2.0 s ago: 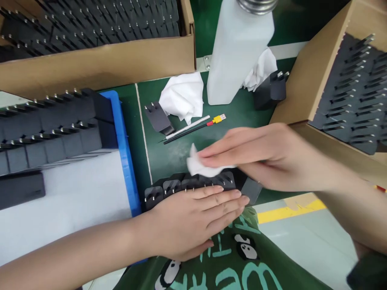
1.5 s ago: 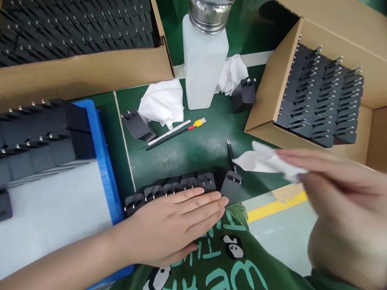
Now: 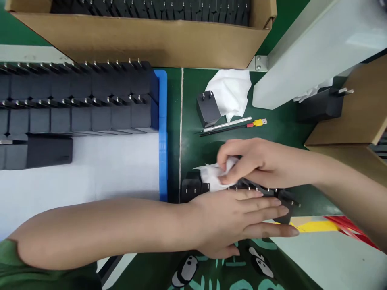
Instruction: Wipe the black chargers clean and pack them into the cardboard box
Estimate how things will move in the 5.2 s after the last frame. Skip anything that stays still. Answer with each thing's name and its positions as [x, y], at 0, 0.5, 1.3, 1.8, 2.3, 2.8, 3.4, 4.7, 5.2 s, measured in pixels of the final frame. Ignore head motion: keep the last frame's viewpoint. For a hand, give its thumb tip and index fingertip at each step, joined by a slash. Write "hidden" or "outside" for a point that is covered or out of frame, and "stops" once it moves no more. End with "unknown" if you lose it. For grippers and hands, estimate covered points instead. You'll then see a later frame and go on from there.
white wiping cloth: [215, 175] [294, 206] [192, 190] [252, 196] [321, 223] [233, 186] [184, 255] [244, 189] [244, 185]
set of three black chargers: [198, 185] [198, 185] [209, 190] [209, 194] stops
left hand: [239, 249]/[289, 226] [211, 235]/[216, 156] [197, 195]/[212, 156] [207, 204]/[209, 152] [192, 217]/[191, 157] [181, 198]/[190, 158] [187, 205]/[199, 163] [208, 203]/[215, 155] [209, 203]/[217, 154]
right hand: [227, 166]/[216, 193] [329, 229]/[339, 213] [191, 232]/[182, 214] [261, 222]/[252, 203] [322, 252]/[375, 261] [233, 216]/[222, 195] [223, 270]/[188, 261] [246, 211]/[250, 200] [254, 211]/[249, 195]

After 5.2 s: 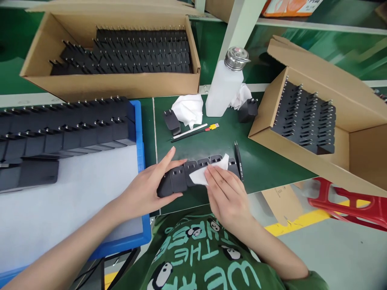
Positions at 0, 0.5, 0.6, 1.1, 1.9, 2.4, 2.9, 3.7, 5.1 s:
white wiping cloth: [207, 172] [260, 185] [268, 159] [257, 154] stops
black tweezers: [238, 160] [238, 160] [238, 160] [241, 167] [247, 182] [245, 180] [245, 180] [243, 178] [266, 175]
set of three black chargers: [177, 178] [179, 178] [179, 178] [199, 169] hidden hidden hidden hidden [176, 177]
left hand: [180, 189]/[175, 146] [185, 196]/[173, 144] [199, 188]/[197, 141] [203, 178]/[210, 142] [204, 174]/[210, 145] [203, 176]/[210, 145] [204, 176]/[210, 145] [203, 174]/[210, 145] [208, 193]/[215, 186]
right hand: [213, 186]/[204, 173] [271, 181]/[262, 177] [280, 164]/[279, 157] [247, 159]/[242, 149] [239, 184]/[243, 181] [236, 180]/[239, 180] [234, 181]/[239, 179] [235, 179]/[239, 179] [258, 175]/[268, 178]

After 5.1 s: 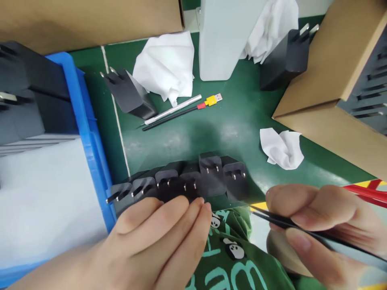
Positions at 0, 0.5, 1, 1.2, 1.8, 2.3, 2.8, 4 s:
white wiping cloth: [282, 148] [282, 148] [282, 148] [282, 148] [282, 148] [282, 148] [282, 148] [273, 146]
black tweezers: [314, 235] [293, 241] [277, 245] [241, 210] [228, 207] [226, 205] [244, 221] [248, 153]
set of three black chargers: [144, 188] [144, 188] [144, 188] [144, 188] [145, 193] [137, 199] [134, 212] [142, 199]
left hand: [186, 237]/[202, 217] [197, 230]/[209, 214] [187, 238]/[193, 234] [203, 251]/[206, 244] [181, 228]/[183, 217] [176, 235]/[178, 234] [166, 270]/[169, 286] [154, 221]/[125, 171]

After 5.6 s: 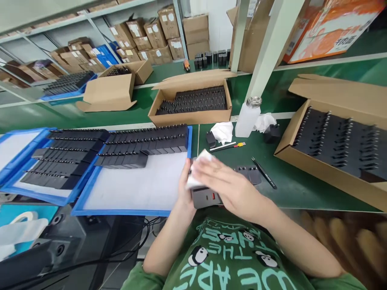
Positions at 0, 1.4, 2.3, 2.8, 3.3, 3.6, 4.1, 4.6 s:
white wiping cloth: [200, 169] [217, 164] stops
set of three black chargers: hidden [193, 181] [202, 183] [212, 179] [276, 156] outside outside outside
right hand: [217, 182]/[192, 177] [210, 195]/[200, 186] [211, 200]/[200, 187] [212, 207]/[211, 157] [279, 175]/[284, 132] outside outside outside

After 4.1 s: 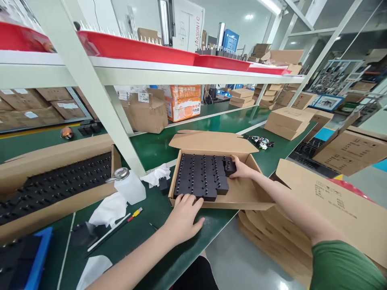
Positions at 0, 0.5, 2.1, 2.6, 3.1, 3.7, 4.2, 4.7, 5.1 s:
set of three black chargers: [126, 275] [126, 275] outside outside [152, 235] [234, 181] hidden hidden hidden
left hand: [206, 217]/[208, 205] [126, 262]/[121, 223] outside/[85, 287] outside/[81, 288] unknown
right hand: [227, 165]/[227, 161] [213, 200]/[223, 167] outside outside [165, 250]/[142, 215] [233, 189]/[230, 173] unknown

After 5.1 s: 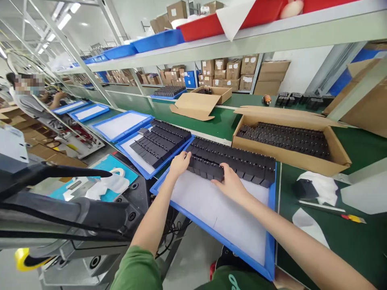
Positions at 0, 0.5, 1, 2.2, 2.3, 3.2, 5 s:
white wiping cloth: [310, 226] [310, 226] [310, 226] [323, 231] [318, 228] [346, 281] [330, 276]
row of six black chargers: [206, 168] [234, 194] [342, 258] outside outside outside [370, 288]
left hand: [194, 156]/[190, 155] [220, 205]/[216, 176] [313, 260]/[307, 229] [303, 227]/[303, 227] [303, 220]/[300, 222] [320, 275]/[331, 259] [323, 276]/[321, 236]
right hand: [216, 180]/[220, 166] [242, 208]/[243, 183] [360, 283]/[346, 240] outside outside outside outside

